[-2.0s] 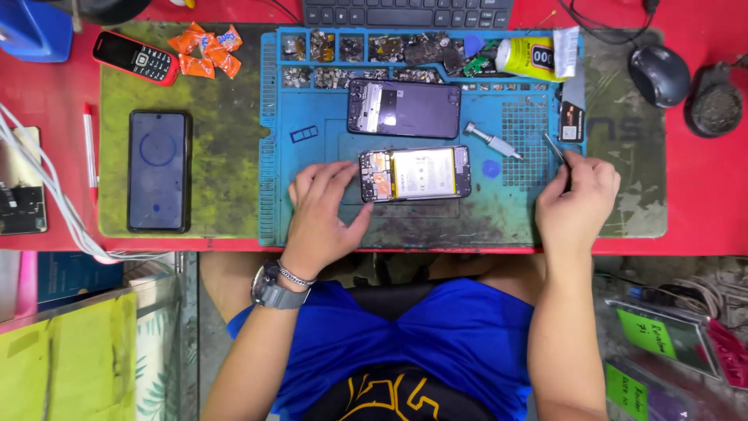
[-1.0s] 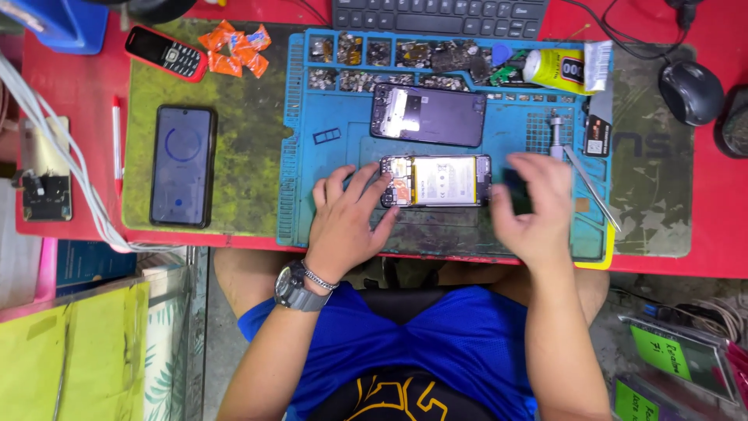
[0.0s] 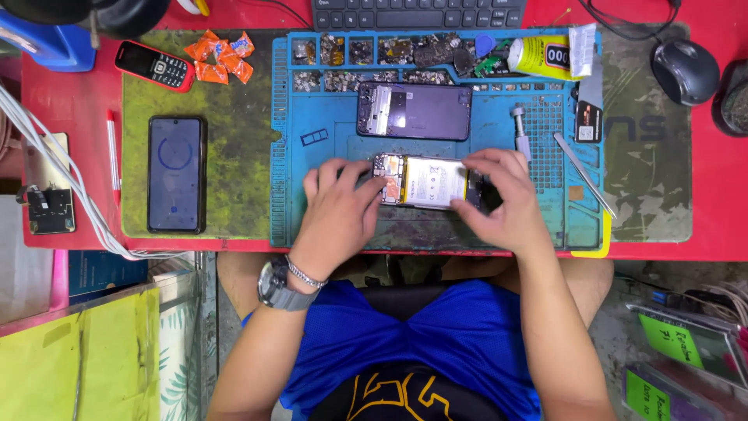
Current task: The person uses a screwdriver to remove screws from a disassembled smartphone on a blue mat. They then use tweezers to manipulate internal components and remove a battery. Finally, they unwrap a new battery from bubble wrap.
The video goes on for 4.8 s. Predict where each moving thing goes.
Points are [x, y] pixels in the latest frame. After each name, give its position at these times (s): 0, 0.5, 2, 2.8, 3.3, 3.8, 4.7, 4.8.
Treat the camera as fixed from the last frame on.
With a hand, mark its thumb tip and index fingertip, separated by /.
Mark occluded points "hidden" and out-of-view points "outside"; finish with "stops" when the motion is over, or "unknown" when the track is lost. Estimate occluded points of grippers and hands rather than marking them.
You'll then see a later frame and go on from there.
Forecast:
opened smartphone with exposed battery: [428, 184] [430, 183] [427, 186] [427, 186] [426, 186] [427, 188] [430, 192] [432, 202]
bubble wrap pouch: hidden hidden hidden hidden hidden outside [422, 26] [426, 102]
left hand: [376, 197]/[384, 184] [392, 156]/[391, 159] [399, 159]/[390, 159] [390, 184]/[383, 186] [396, 189]/[389, 187] outside [417, 108]/[403, 79] [462, 181]/[444, 153]
right hand: [451, 200]/[463, 164] [460, 186]/[465, 165] [465, 185]/[464, 167] [466, 180]/[463, 166] [463, 183]/[461, 169] [466, 182]/[465, 169] [484, 175]/[482, 161] [501, 184]/[495, 154]

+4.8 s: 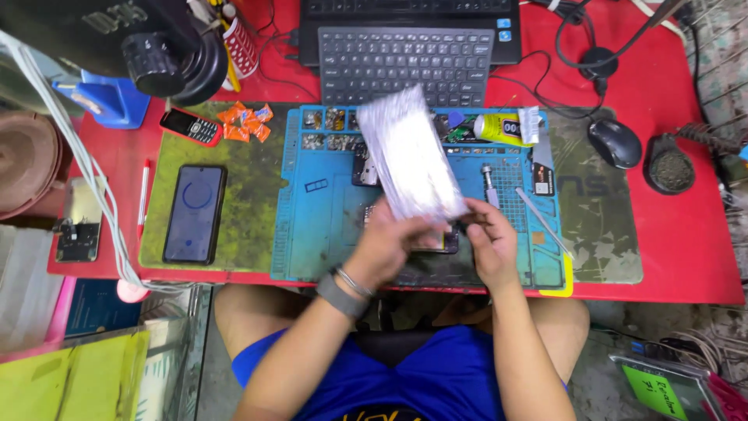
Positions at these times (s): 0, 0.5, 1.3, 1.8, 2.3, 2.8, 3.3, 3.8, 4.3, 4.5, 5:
opened smartphone with exposed battery: [415, 237] [407, 229] [409, 226] [408, 227] [408, 224] [394, 230] stops
bubble wrap pouch: [410, 158] [485, 160] [486, 165] [483, 167] [481, 168] [441, 222] [425, 274] [448, 273] [508, 252] [491, 233] [473, 243]
replacement screen with orange flex cable: hidden [490, 169] [490, 172] [486, 172] [485, 173] [443, 225] [426, 274] [444, 276] [427, 266] [372, 255] [407, 272]
left hand: [439, 219]/[424, 197] [376, 243]/[377, 225] [383, 222]/[383, 226] [381, 220]/[379, 220] [389, 222]/[391, 218] [371, 232]/[380, 224] [368, 251]/[382, 245] [380, 243]/[406, 248] [386, 264]/[386, 251] [335, 252]/[335, 236] [367, 258]/[370, 240]
right hand: [473, 224]/[468, 201] [517, 190]/[525, 176] [521, 192]/[527, 180] [519, 191]/[524, 181] [516, 191]/[522, 181] [482, 227]/[486, 211] [469, 273]/[470, 238] [484, 277]/[495, 235] [583, 243]/[607, 213] [554, 228]/[561, 215] [439, 324]/[463, 231]

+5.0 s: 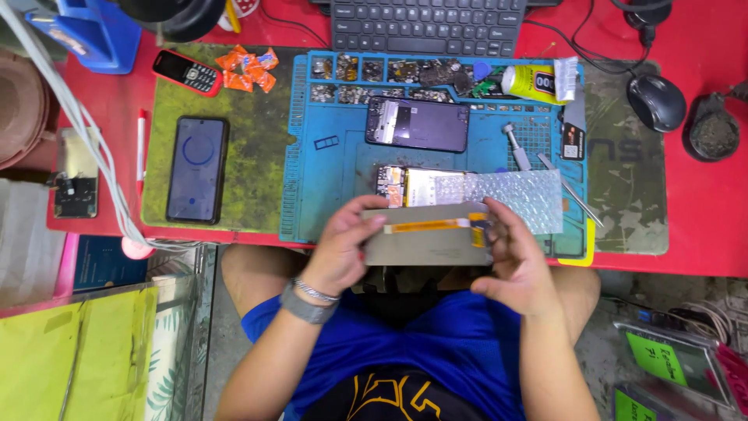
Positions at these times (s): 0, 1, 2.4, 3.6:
opened smartphone with exposed battery: [421, 187] [401, 197] stops
replacement screen with orange flex cable: [425, 234] [579, 223] [575, 229] [574, 229]
small silver screwdriver: [517, 149] [517, 149] [546, 129] [489, 11]
left hand: [383, 219]/[386, 200] [361, 222]/[370, 181] [502, 140]/[496, 132] [472, 23]/[464, 25]
right hand: [459, 288]/[489, 192] [633, 225]/[615, 190] [628, 231]/[608, 192] [623, 228]/[603, 194]

